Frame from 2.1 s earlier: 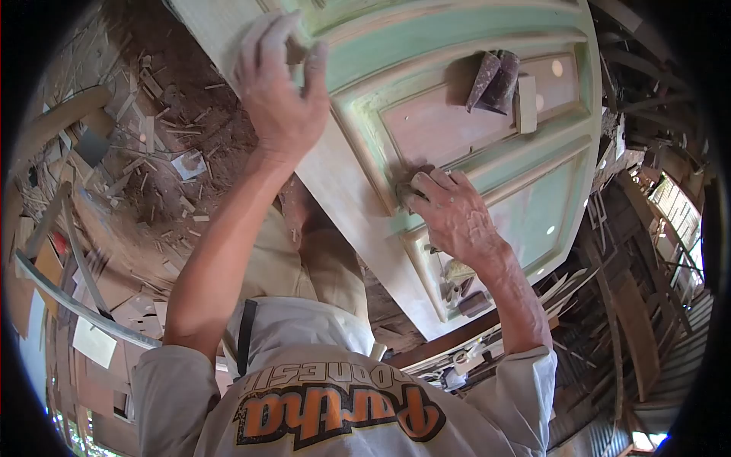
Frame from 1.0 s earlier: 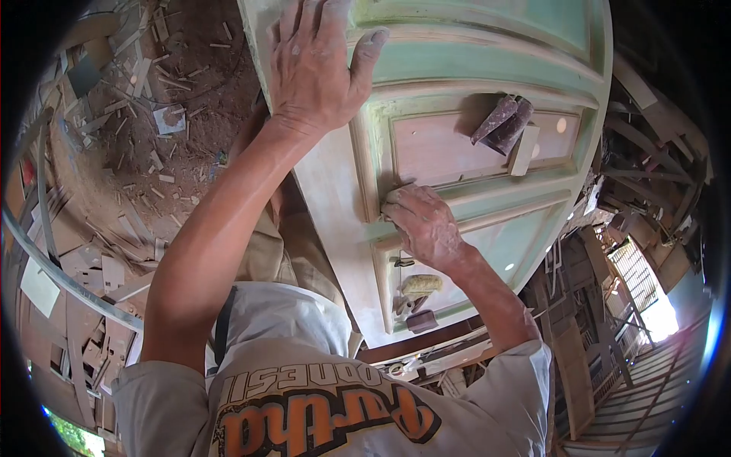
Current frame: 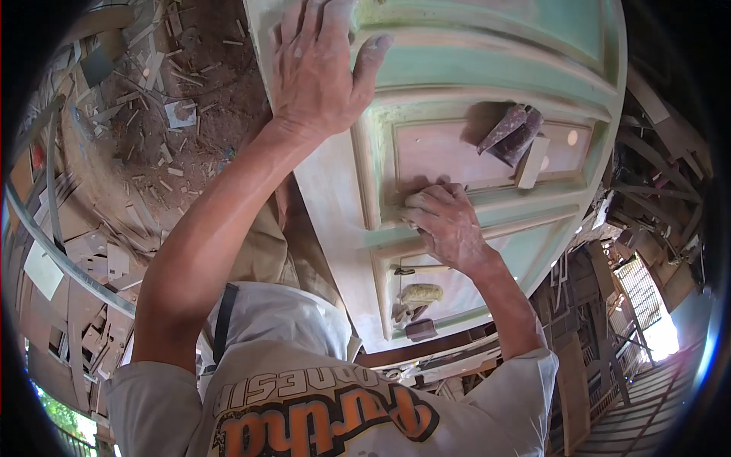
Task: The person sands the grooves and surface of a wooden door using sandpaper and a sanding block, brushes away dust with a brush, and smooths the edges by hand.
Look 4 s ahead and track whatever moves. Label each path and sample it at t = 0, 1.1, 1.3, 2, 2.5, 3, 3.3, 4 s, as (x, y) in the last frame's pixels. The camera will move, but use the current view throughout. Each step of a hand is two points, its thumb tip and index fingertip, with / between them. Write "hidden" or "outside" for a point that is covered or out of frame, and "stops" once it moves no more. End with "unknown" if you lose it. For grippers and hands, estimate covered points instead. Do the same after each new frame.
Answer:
small folded sandpaper piece: (411, 203) (400, 209) (394, 210) (408, 205) (394, 212) (411, 205) (403, 207) (393, 211)

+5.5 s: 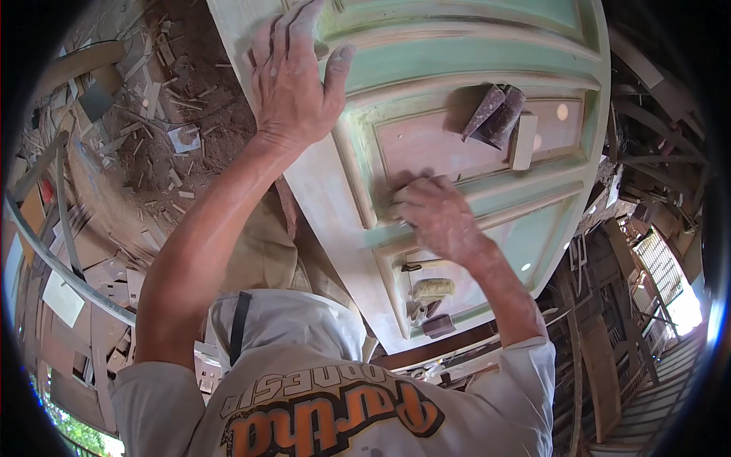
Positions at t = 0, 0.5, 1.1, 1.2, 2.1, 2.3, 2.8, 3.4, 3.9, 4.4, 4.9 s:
left hand: (348, 47)/outside (345, 48)/outside (347, 47)/outside (347, 48)/outside (356, 47)/outside (352, 49)/(325, 1) (350, 47)/(326, 1) (354, 51)/(324, 2) (357, 52)/(328, 1) (354, 50)/(327, 2) (358, 50)/(334, 1)
right hand: (411, 228)/(399, 216) (409, 225)/(400, 215) (417, 223)/(408, 213) (414, 221)/(405, 213) (402, 227)/(393, 221) (415, 217)/(409, 212) (397, 221)/(393, 219) (399, 230)/(398, 220) (403, 229)/(397, 223) (410, 223)/(403, 217) (399, 232)/(392, 216)

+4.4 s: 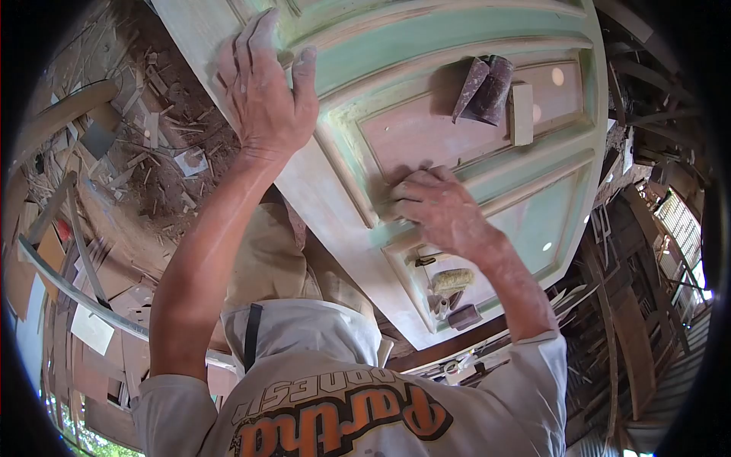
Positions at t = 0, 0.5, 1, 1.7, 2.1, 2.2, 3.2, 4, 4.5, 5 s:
small folded sandpaper piece: (397, 197) (390, 211) (396, 206) (399, 206) (395, 207) (386, 210) (388, 209) (386, 205) (388, 202) (475, 181)
left hand: (314, 51)/(276, 11) (318, 50)/(282, 9) (305, 47)/(272, 15) (303, 52)/(270, 12) (307, 51)/(267, 10) (305, 52)/(265, 11) (297, 51)/(269, 17) (298, 53)/(265, 16) (304, 53)/(270, 15) (346, 102)/(342, 50)
right hand: (412, 216)/(404, 212) (402, 227)/(391, 212) (413, 227)/(397, 211) (418, 223)/(401, 211) (411, 230)/(391, 220) (406, 233)/(384, 220) (407, 227)/(390, 216) (409, 220)/(396, 211) (404, 224)/(387, 214) (455, 189)/(456, 175)

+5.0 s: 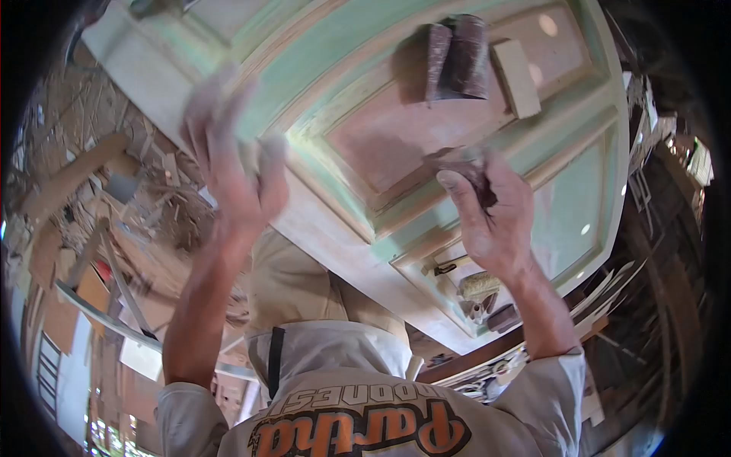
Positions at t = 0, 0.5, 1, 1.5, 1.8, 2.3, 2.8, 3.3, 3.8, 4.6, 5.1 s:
small folded sandpaper piece: (466, 174) (337, 236) (372, 203) (368, 203) (336, 170) (279, 154) (215, 139) (184, 114) (220, 82) (217, 86) outside
left hand: (273, 125)/(244, 75) (331, 246)/(338, 225) (366, 239)/(377, 226) (349, 236)/(374, 227) (307, 198)/(336, 191) (241, 195)/(292, 131) (211, 145)/(229, 108) (169, 123)/(176, 86) (198, 118)/(209, 117) (209, 112)/(223, 109) (266, 21)/(276, 11)
right hand: (442, 188)/(438, 171) (378, 305)/(403, 263) (467, 291)/(485, 283) (456, 287)/(469, 276) (456, 287)/(468, 275) (474, 265)/(500, 261) (470, 261)/(493, 263) (471, 259)/(496, 261) (471, 257)/(491, 257) (471, 259)/(489, 256) (475, 261)/(493, 259)

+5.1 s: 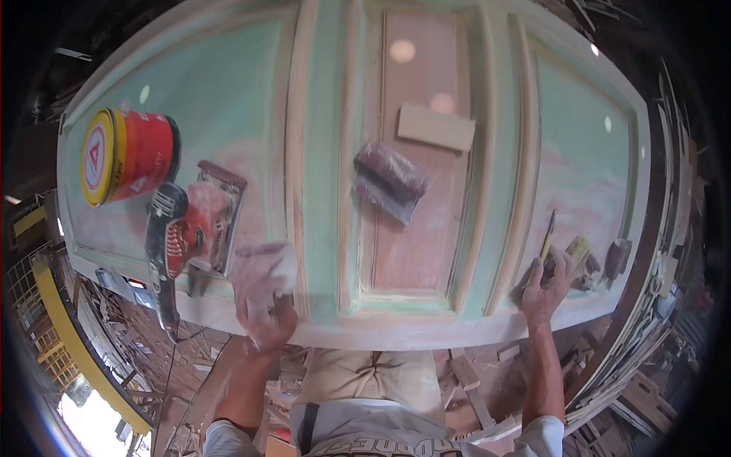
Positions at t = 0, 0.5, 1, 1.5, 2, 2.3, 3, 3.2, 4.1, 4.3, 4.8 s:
small folded sandpaper piece: (272, 263) (313, 70) (313, 73) (311, 68) (278, 124) (454, 307) (542, 286) (541, 284) (503, 305) (471, 327) (440, 300)
thin yellow-handled knife: (548, 238) (548, 238) (548, 238) (548, 238) (550, 255) (534, 339) (558, 363) (538, 361) (546, 350) (548, 346) (507, 354)
left hand: (279, 279)/(278, 278) (320, 90)/(326, 77) (317, 99)/(326, 79) (319, 89)/(324, 71) (293, 127)/(297, 101) (446, 316)/(462, 314) (538, 299)/(539, 295) (536, 299)/(539, 295) (502, 321)/(490, 310) (470, 348)/(452, 341) (444, 310)/(441, 307)
right hand: (542, 261)/(553, 246) (539, 262)/(553, 247) (541, 256)/(554, 240) (544, 259)/(556, 246) (548, 270)/(560, 263) (533, 348)/(547, 346) (554, 367)/(558, 361) (536, 366)/(540, 359) (542, 355)/(545, 347) (544, 351)/(547, 344) (501, 351)/(503, 344)

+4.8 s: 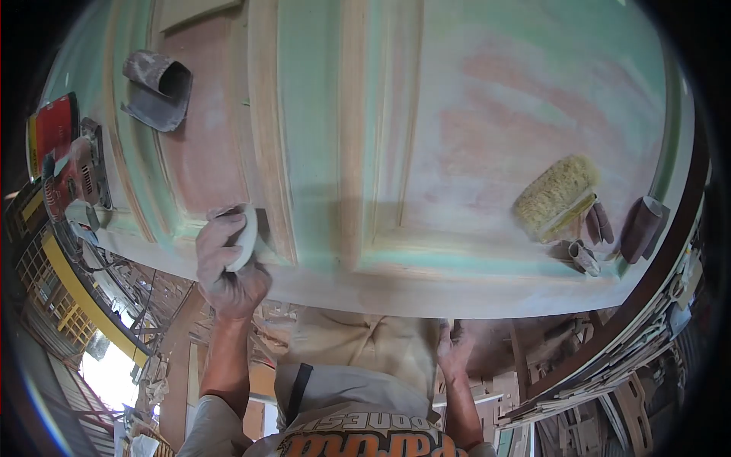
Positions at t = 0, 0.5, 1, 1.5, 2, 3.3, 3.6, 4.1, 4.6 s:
small folded sandpaper piece: (238, 234) (247, 213) (243, 229) (248, 209) (245, 213) (401, 401) (395, 409) (320, 409) (294, 446)
thin yellow-handled knife: (450, 326) (461, 320) (458, 316) (456, 313) (472, 309) (627, 303) (654, 254) (602, 161) (603, 148)
left hand: (246, 251)/(238, 246) (246, 234)/(237, 235) (253, 233)/(239, 235) (240, 235)/(244, 226) (244, 238)/(238, 228) (404, 406)/(392, 394) (394, 411)/(389, 405) (320, 410)/(320, 405) (291, 440)/(287, 431)
right hand: (443, 319)/(450, 310) (456, 324)/(460, 316) (436, 322)/(440, 316) (449, 307)/(452, 298) (470, 322)/(474, 312) (630, 332)/(637, 320) (659, 299)/(668, 283) (619, 262)/(654, 221) outside/(279, 437)

